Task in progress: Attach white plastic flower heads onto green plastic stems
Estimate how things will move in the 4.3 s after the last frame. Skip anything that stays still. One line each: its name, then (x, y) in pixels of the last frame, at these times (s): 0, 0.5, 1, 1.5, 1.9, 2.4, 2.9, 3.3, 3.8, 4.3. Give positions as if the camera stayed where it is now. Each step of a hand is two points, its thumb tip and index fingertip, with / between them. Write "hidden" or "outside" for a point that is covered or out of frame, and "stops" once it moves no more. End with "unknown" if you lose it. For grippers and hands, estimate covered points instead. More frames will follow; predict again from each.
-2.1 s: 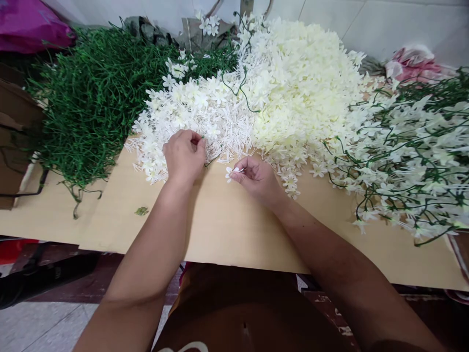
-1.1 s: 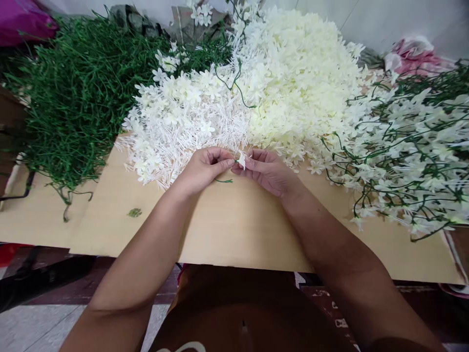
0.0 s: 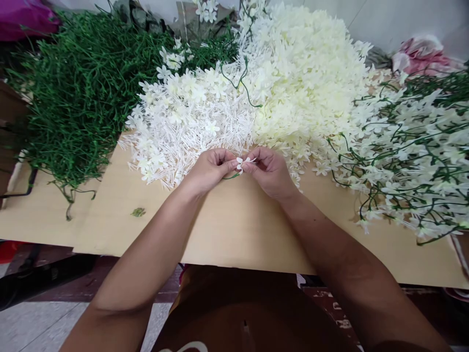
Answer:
forked green plastic stem: (230, 176) (232, 178) (230, 179) (223, 187) (228, 184) (230, 184) (233, 181) (224, 162) (236, 204) (236, 204)
white plastic flower head: (240, 163) (242, 167) (239, 168) (243, 166) (244, 166) (242, 171) (240, 166) (256, 159) (247, 180) (247, 180)
left hand: (249, 165)/(234, 167) (246, 166)/(233, 169) (249, 168)/(233, 171) (250, 164)/(237, 177) (249, 163)/(238, 175) (250, 167)/(238, 177) (250, 162)/(234, 172) (219, 141)/(215, 154) (227, 170)/(226, 169) (250, 160)/(241, 159)
right hand: (238, 166)/(247, 164) (237, 171)/(247, 167) (235, 172)/(246, 167) (244, 166)/(246, 164) (244, 166)/(246, 164) (239, 173)/(248, 169) (239, 166)/(247, 166) (255, 162)/(261, 158) (250, 162)/(250, 161) (251, 157)/(243, 156)

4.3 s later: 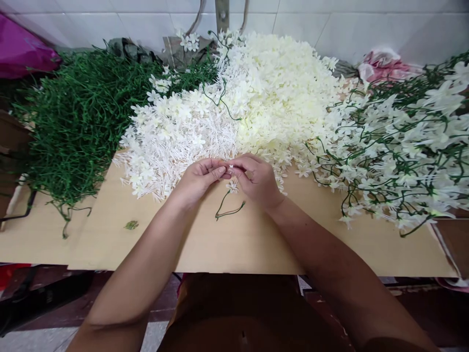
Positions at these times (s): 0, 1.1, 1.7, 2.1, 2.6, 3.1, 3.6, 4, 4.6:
left hand: (231, 169)/(225, 168) (229, 152)/(221, 152) (232, 159)/(228, 159) (230, 163)/(227, 160) (229, 170)/(230, 162) (225, 165)/(230, 160) (232, 167)/(230, 163) (232, 162)/(228, 160) (233, 162)/(226, 162)
right hand: (234, 166)/(227, 166) (233, 160)/(236, 161) (227, 165)/(232, 169) (228, 163)/(233, 167) (232, 167)/(235, 175) (230, 166)/(234, 170) (229, 167)/(234, 170) (230, 163)/(234, 167) (230, 162)/(237, 162)

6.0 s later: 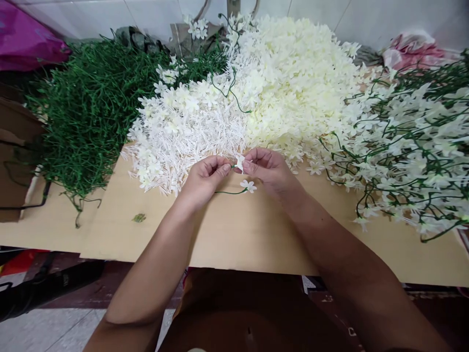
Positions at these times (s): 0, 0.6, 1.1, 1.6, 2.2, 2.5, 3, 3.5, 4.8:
white plastic flower head: (240, 162) (235, 167) (236, 170) (237, 173) (238, 170) (239, 167) (240, 172) (235, 175) (236, 174)
left hand: (240, 165)/(231, 170) (240, 165)/(228, 171) (239, 171)/(227, 175) (233, 172)/(226, 177) (237, 167)/(228, 176) (242, 166)/(233, 181) (243, 165)/(234, 181) (243, 165)/(225, 181) (243, 165)/(226, 181)
right hand: (239, 166)/(245, 167) (231, 173)/(242, 170) (230, 176)/(242, 172) (230, 179)/(244, 174) (231, 175)/(244, 171) (237, 171)/(244, 169) (239, 172)/(244, 170) (231, 178)/(243, 174) (231, 175)/(242, 173)

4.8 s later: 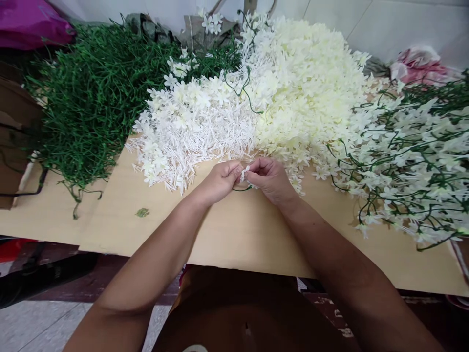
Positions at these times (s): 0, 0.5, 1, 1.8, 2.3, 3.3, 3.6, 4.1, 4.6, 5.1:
forked green plastic stem: (239, 189) (262, 168) hidden hidden hidden hidden hidden hidden hidden hidden
white plastic flower head: (245, 174) (289, 160) hidden hidden hidden hidden hidden hidden hidden hidden
white plastic flower head: hidden hidden hidden hidden (255, 164) (235, 143) (225, 141) (220, 143) (227, 157) (238, 164)
left hand: (255, 165)/(234, 180) (246, 150)/(247, 172) (250, 165)/(250, 177) (247, 161)/(248, 172) (248, 160)/(247, 167) (236, 142)/(228, 149) (231, 144)/(223, 147) (228, 146)/(228, 146) (250, 159)/(246, 154) (254, 171)/(247, 173)
right hand: (240, 174)/(251, 173) (291, 159)/(298, 159) (396, 145)/(392, 135) (273, 133)/(272, 137) (281, 145)/(286, 143) (247, 150)/(244, 141) (247, 141)/(244, 142) (254, 135)/(254, 128) (263, 140)/(275, 141) (249, 165)/(244, 169)

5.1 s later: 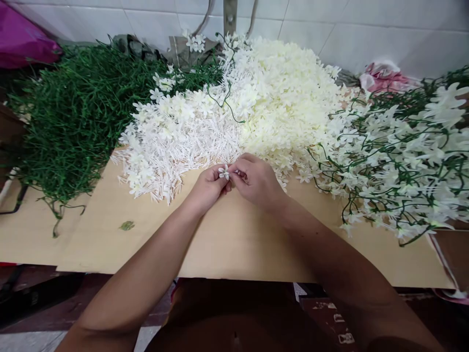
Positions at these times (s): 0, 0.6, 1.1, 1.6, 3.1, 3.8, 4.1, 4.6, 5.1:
white plastic flower head: (224, 172) (229, 173) (230, 172) (243, 167) (258, 161) (241, 172) (242, 172) (236, 177) (234, 184)
forked green plastic stem: (231, 111) (231, 111) (231, 111) (231, 111) (222, 176) (221, 197) (222, 197) (221, 199) (216, 209)
left hand: (239, 178)/(232, 180) (230, 181)/(238, 166) (238, 174)/(227, 175) (235, 154)/(234, 159) (230, 143)/(216, 151) (240, 175)/(230, 183) (238, 174)/(229, 182) (241, 175)/(229, 184) (236, 182)/(229, 188)
right hand: (234, 173)/(229, 176) (235, 174)/(233, 179) (231, 174)/(233, 175) (241, 167)/(247, 166) (260, 162)/(261, 162) (241, 172)/(246, 175) (241, 172)/(247, 174) (234, 178)/(244, 180) (230, 187)/(243, 186)

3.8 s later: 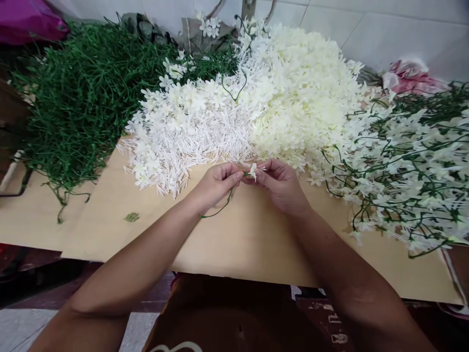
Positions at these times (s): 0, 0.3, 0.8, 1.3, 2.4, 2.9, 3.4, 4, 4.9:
white plastic flower head: (253, 171) (253, 171) (247, 176) (243, 183) (249, 176) (250, 186) (212, 250) (213, 226) (213, 226)
forked green plastic stem: (230, 196) (230, 195) (229, 198) (222, 207) (223, 194) (217, 176) (220, 217) (224, 210) (224, 210)
left hand: (251, 174)/(240, 181) (249, 172)/(239, 180) (252, 173)/(239, 182) (244, 181)/(237, 186) (247, 174)/(238, 180) (224, 154)/(220, 165) (225, 199)/(227, 203) (225, 165)/(228, 164) (248, 170)/(249, 167)
right hand: (254, 172)/(258, 175) (254, 171)/(258, 173) (246, 178)/(255, 179) (241, 185)/(253, 185) (249, 175)/(257, 176) (246, 188)/(259, 188) (237, 181)/(232, 184) (254, 143)/(259, 148) (260, 162)/(259, 162)

